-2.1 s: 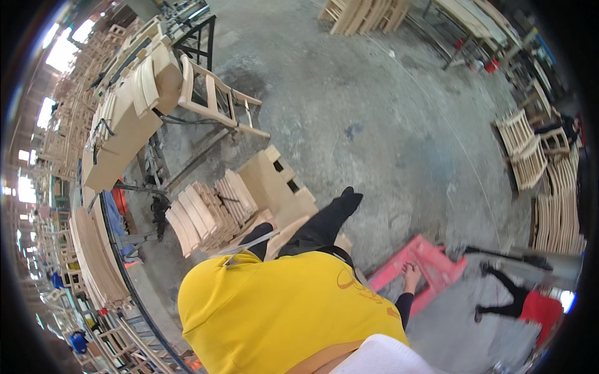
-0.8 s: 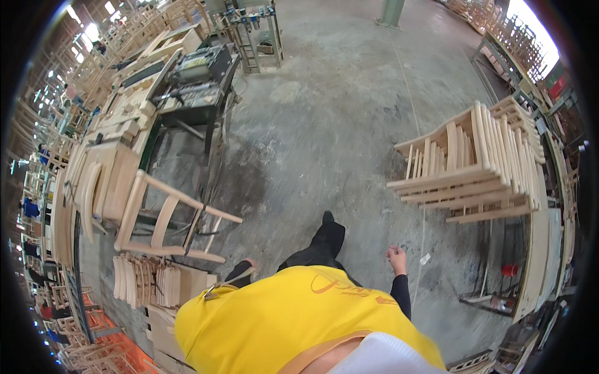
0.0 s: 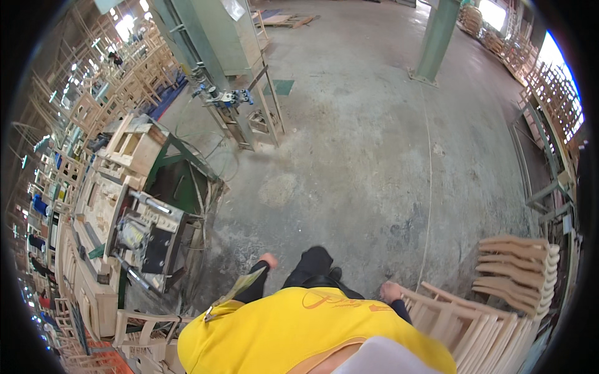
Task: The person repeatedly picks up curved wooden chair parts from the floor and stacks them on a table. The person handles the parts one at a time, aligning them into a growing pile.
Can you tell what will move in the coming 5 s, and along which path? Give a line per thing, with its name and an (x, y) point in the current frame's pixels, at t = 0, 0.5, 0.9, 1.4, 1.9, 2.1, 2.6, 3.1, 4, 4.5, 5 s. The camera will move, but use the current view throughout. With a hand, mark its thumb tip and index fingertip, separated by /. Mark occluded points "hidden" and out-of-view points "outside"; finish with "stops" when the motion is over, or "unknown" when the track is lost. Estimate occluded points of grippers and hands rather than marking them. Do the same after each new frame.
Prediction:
left hand: (275, 260)/(272, 262) (314, 171)/(312, 175) (333, 81)/(332, 82) (306, 88)/(304, 92) (300, 33)/(299, 34) (295, 39)/(294, 41) (285, 33)/(285, 36) (269, 16)/(269, 17) (237, 18)/(237, 19) (220, 26)/(221, 28) (198, 34)/(198, 36)
right hand: (381, 286)/(381, 288) (394, 171)/(394, 173) (385, 125)/(386, 129) (361, 51)/(360, 53) (340, 42)/(340, 43) (334, 35)/(335, 36) (310, 16)/(310, 17) (297, 15)/(298, 17) (254, 12)/(255, 13) (229, 17)/(230, 17) (205, 26)/(205, 27)

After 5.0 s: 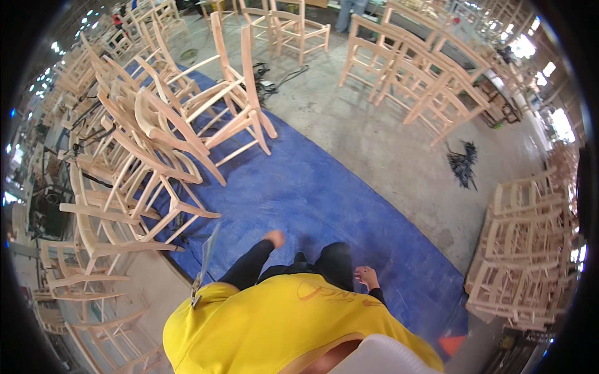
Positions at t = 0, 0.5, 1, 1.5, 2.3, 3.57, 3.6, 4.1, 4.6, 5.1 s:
left hand: (283, 239)/(280, 239) (294, 153)/(293, 157) (288, 98)/(286, 101) (252, 42)/(251, 45) (203, 37)/(203, 39) (131, 59)/(132, 60) (129, 59)/(130, 60) (122, 70)/(123, 72) (106, 77)/(106, 77) (105, 72)/(105, 73)
right hand: (358, 270)/(355, 269) (382, 177)/(382, 175) (347, 67)/(346, 72) (309, 46)/(310, 48) (238, 24)/(240, 24) (160, 41)/(161, 42) (158, 42)/(159, 43) (133, 50)/(135, 51) (112, 51)/(112, 52) (104, 26)/(99, 31)

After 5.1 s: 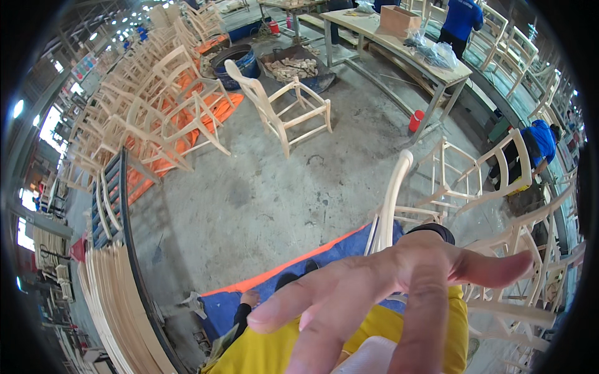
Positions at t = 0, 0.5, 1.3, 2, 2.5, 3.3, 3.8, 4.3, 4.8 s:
round glue cup: hidden hidden hidden (423, 69) (421, 69) (375, 33) (336, 23) (313, 20) (305, 6)
thin wooden glue stick: hidden hidden (406, 39) (432, 81) (436, 80) (402, 29) (352, 17) (333, 11) (323, 4)
left hand: (258, 293)/(259, 292) (258, 200)/(257, 201) (344, 90)/(345, 91) (411, 69)/(418, 65) (416, 69)/(419, 67) (371, 36)/(370, 39) (332, 27)/(332, 29) (311, 22)/(310, 25) (303, 10)/(301, 11)
right hand: (508, 266)/outside (375, 18)/(299, 4) (428, 55)/(420, 55) (446, 86)/(441, 90) (445, 88)/(442, 88) (407, 25)/(404, 27) (356, 11)/(354, 13) (335, 6)/(333, 7) outside

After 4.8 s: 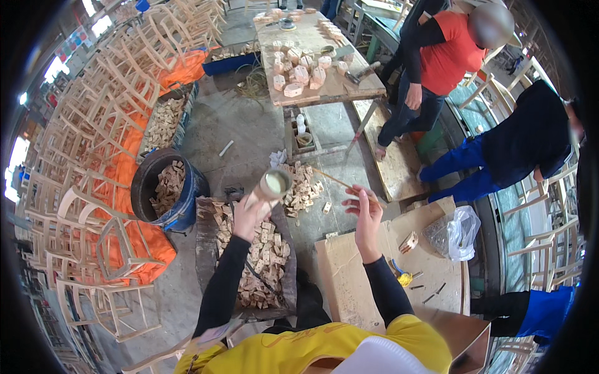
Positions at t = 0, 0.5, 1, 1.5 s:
round glue cup: (273, 185) (300, 172) (296, 197) (255, 239)
thin wooden glue stick: (345, 185) (355, 190) (338, 212) (345, 260)
left hand: (260, 203)/(259, 194) (280, 181)/(280, 174) (274, 202)/(274, 193) (239, 245)/(241, 237)
right hand: (362, 192)/(353, 188) (366, 197)/(358, 191) (339, 221)/(338, 217) (348, 281)/(345, 274)

